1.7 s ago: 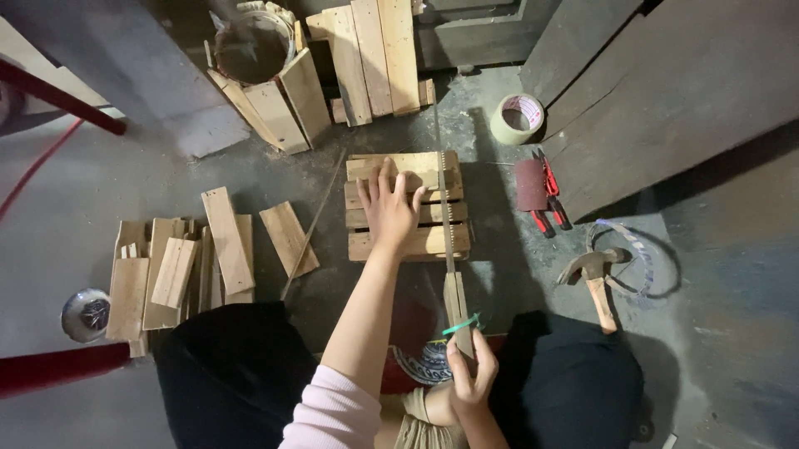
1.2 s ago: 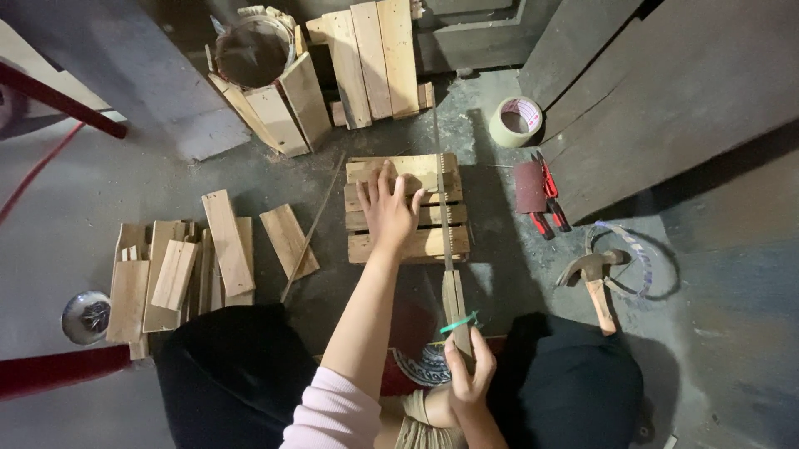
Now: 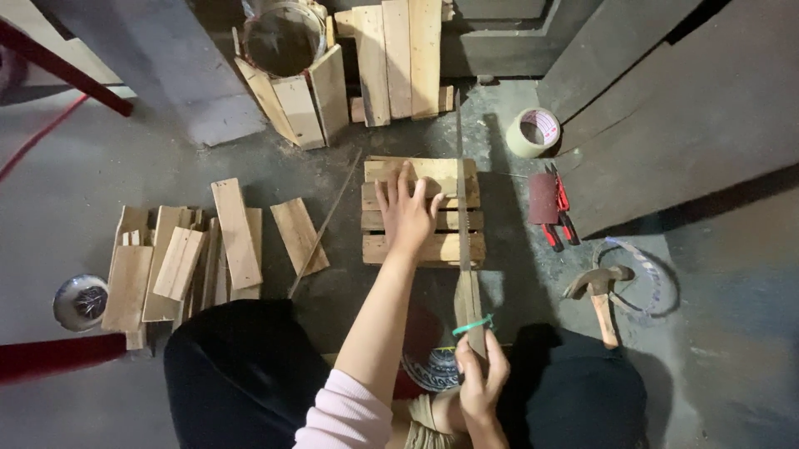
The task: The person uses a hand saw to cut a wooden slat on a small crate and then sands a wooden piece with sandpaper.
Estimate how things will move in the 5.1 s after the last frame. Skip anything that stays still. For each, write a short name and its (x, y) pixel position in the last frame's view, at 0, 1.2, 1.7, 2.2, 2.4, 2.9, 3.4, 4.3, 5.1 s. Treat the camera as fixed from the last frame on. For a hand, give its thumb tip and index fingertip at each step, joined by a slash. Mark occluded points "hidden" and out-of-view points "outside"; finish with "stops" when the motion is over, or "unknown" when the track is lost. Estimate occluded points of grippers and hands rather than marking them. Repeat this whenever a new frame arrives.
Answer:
right hand: (466, 351)/(460, 353) (463, 354)/(457, 352) (459, 352)/(454, 351) (459, 348)/(453, 345) (460, 348)/(456, 346) (458, 346)/(454, 342) (459, 349)/(454, 343) (458, 342)/(453, 338) (452, 343)/(458, 337)

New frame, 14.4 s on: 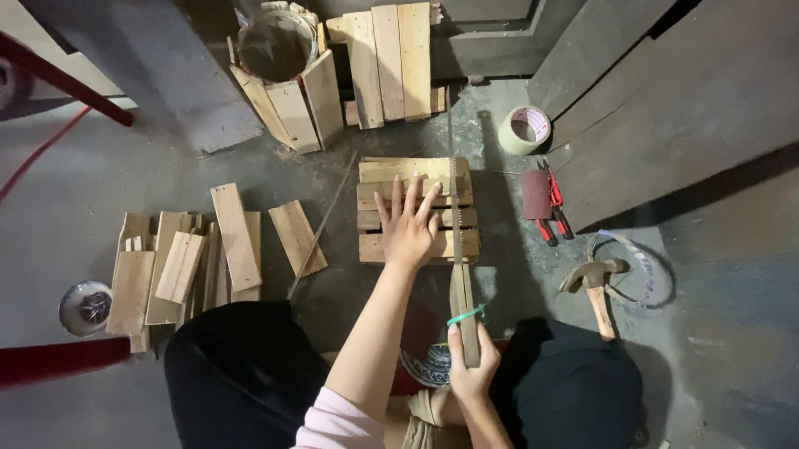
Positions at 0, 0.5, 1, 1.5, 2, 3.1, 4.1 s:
hand saw with wooden handle: (457, 232) (455, 234) (456, 239) (455, 232) (454, 232) (454, 227) (510, 204)
right hand: (453, 331)/(457, 330) (451, 333)/(455, 332) (452, 338)/(457, 333) (449, 331)/(453, 329) (449, 332)/(456, 326) (449, 324)/(451, 324) (529, 285)/(532, 284)

